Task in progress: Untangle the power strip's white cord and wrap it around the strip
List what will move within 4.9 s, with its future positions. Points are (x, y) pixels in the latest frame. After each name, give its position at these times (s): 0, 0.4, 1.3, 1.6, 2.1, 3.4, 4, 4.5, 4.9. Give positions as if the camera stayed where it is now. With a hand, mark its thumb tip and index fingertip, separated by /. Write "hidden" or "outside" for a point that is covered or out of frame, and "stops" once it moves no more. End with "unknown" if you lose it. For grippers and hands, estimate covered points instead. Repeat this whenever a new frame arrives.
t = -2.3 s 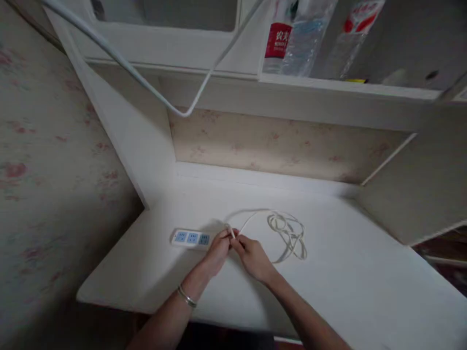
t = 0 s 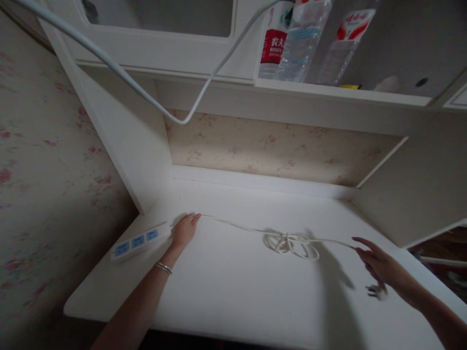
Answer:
white power strip with blue sockets and cord: (139, 241) (155, 241) (169, 251) (172, 252) (168, 255) (155, 247) (164, 246) (163, 250) (172, 255)
left hand: (199, 215)/(197, 221) (205, 216)/(206, 219) (216, 233)/(220, 234) (216, 233)/(222, 228) (219, 236)/(220, 228) (213, 231)/(212, 238) (218, 231)/(218, 234) (205, 235)/(208, 237) (213, 244)/(218, 243)
right hand: (361, 249)/(354, 248) (323, 269)/(318, 262) (221, 232)/(220, 239) (218, 236)/(214, 236) (230, 248)/(226, 245) unknown

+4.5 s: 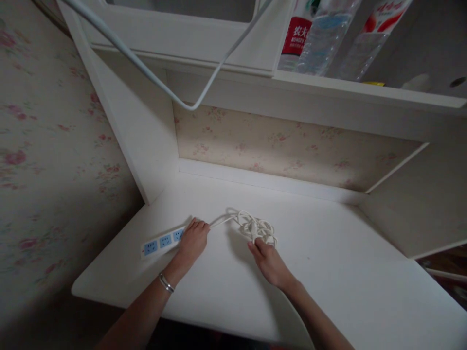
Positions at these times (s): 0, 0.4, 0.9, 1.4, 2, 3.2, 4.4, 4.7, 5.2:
white power strip with blue sockets and cord: (166, 241) (174, 247) (174, 251) (173, 251) (166, 251) (178, 241) (179, 249) stops
left hand: (207, 230)/(210, 231) (215, 239)/(220, 239) (218, 240)/(220, 225) (221, 237)/(224, 232) (221, 242)/(218, 249) (221, 226)/(222, 230) stops
right hand: (249, 243)/(253, 255) (218, 231)/(216, 240) (222, 237)/(214, 233) (241, 235)/(233, 224) (254, 219)/(251, 220) (236, 251)/(236, 247) (236, 232)/(229, 228) (232, 227)/(231, 228) (237, 227)/(233, 230)

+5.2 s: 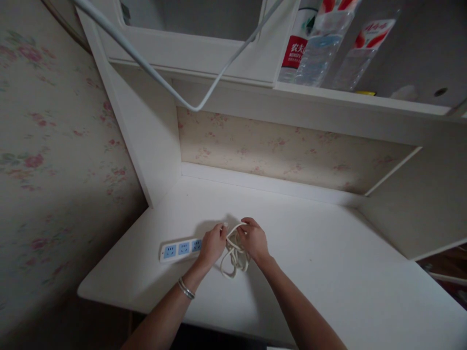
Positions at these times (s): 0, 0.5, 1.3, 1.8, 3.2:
white power strip with blue sockets and cord: (184, 249) (182, 249) (183, 251) (184, 252) (183, 266)
right hand: (240, 229)/(236, 232) (236, 228)/(233, 228) (236, 237)/(232, 236) (239, 235)/(238, 231) (235, 226)/(236, 220)

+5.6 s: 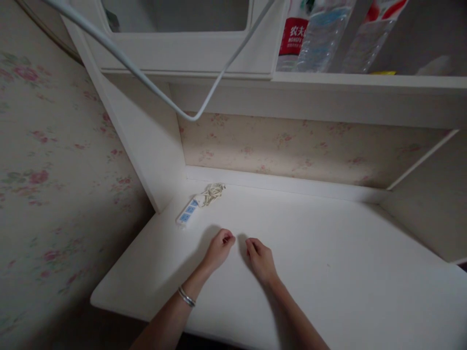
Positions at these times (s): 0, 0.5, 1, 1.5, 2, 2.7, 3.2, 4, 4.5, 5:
white power strip with blue sockets and cord: (190, 210) (190, 210) (190, 210) (190, 210) (190, 210) (190, 212) (187, 217) (195, 231) stops
left hand: (232, 238)/(233, 239) (237, 245)/(237, 248) (238, 246)/(237, 248) (238, 243)/(238, 245) (237, 245)/(236, 246) (222, 209)/(223, 201) (221, 216)/(222, 206) (231, 227)/(233, 226) (237, 231)/(237, 229) (242, 233)/(243, 234)
right hand: (248, 237)/(243, 243) (246, 245)/(241, 249) (247, 245)/(242, 250) (249, 241)/(243, 246) (253, 240)/(247, 245) (250, 242)/(245, 247) (251, 241)/(246, 246) (258, 231)/(260, 224) (258, 231)/(253, 229) (256, 237)/(251, 230)

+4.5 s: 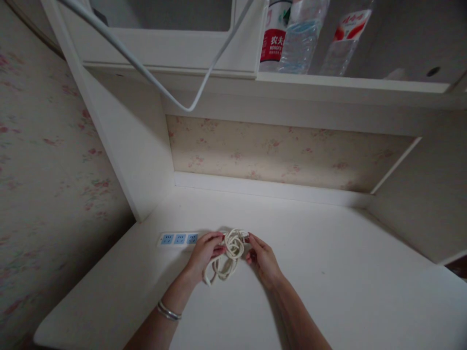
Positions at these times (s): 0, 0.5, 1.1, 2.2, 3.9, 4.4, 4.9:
left hand: (225, 237)/(226, 236) (231, 239)/(233, 241) (232, 241)/(234, 237) (231, 242)/(233, 240) (227, 237)/(226, 226) (229, 242)/(227, 241) (239, 255)/(237, 251)
right hand: (249, 237)/(244, 235) (246, 243)/(241, 235) (248, 243)/(245, 235) (245, 248)/(246, 236) (243, 244)/(244, 242) (250, 242)/(251, 234) (241, 249)/(247, 229)

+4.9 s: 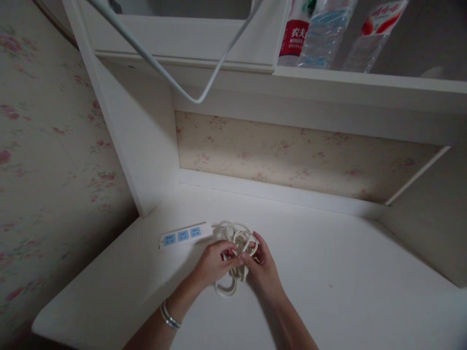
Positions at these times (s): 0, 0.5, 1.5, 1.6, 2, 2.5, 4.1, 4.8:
left hand: (242, 260)/(240, 255) (235, 246)/(238, 249) (228, 238)/(230, 235) (227, 238)/(229, 234) (228, 238)/(230, 233) (227, 233)/(230, 230) (232, 241)/(237, 236) (230, 239)/(232, 239)
right hand: (244, 254)/(252, 233) (251, 248)/(253, 232) (253, 249)/(254, 237) (250, 249)/(250, 241) (254, 243)/(250, 239) (241, 255)/(244, 242) (272, 237)/(271, 238) (265, 247)/(269, 228)

